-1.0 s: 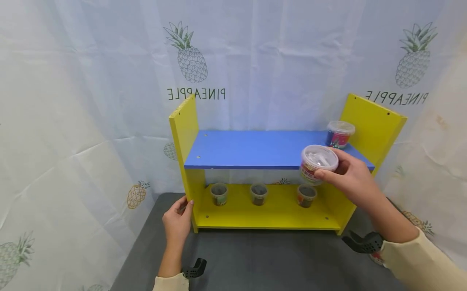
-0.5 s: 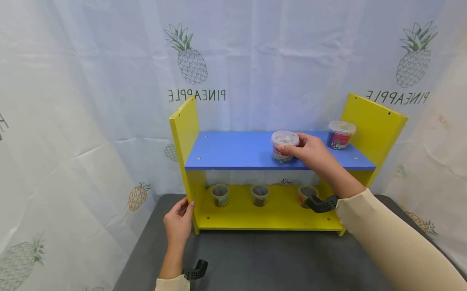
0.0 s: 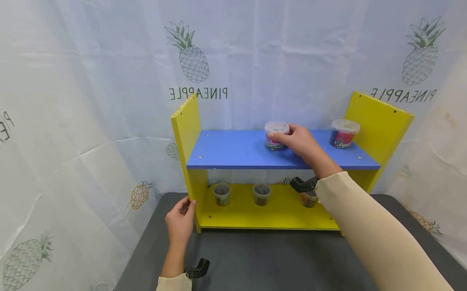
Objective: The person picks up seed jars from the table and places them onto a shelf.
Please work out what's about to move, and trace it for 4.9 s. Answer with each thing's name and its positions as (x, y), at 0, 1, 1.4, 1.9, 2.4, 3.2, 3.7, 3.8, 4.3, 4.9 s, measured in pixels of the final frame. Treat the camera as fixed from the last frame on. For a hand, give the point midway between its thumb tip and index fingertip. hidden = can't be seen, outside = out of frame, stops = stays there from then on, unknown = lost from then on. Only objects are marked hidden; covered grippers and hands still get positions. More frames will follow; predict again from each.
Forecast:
right hand: (276, 130) (274, 129) (281, 123) (298, 136) (377, 184) (397, 238) (398, 245) (397, 245) stops

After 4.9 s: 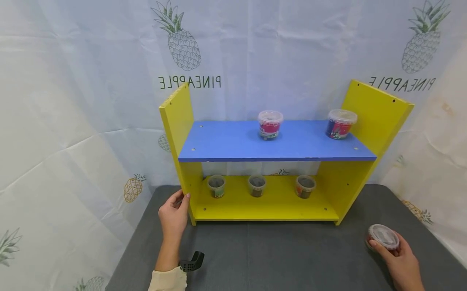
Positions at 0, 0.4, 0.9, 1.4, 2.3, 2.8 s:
clear lidded seed jar with red label: (382, 239) (382, 240) (360, 220) (302, 180) (215, 132) (208, 125)
right hand: (387, 237) (388, 236) (363, 215) (304, 175) (213, 124) (205, 121)

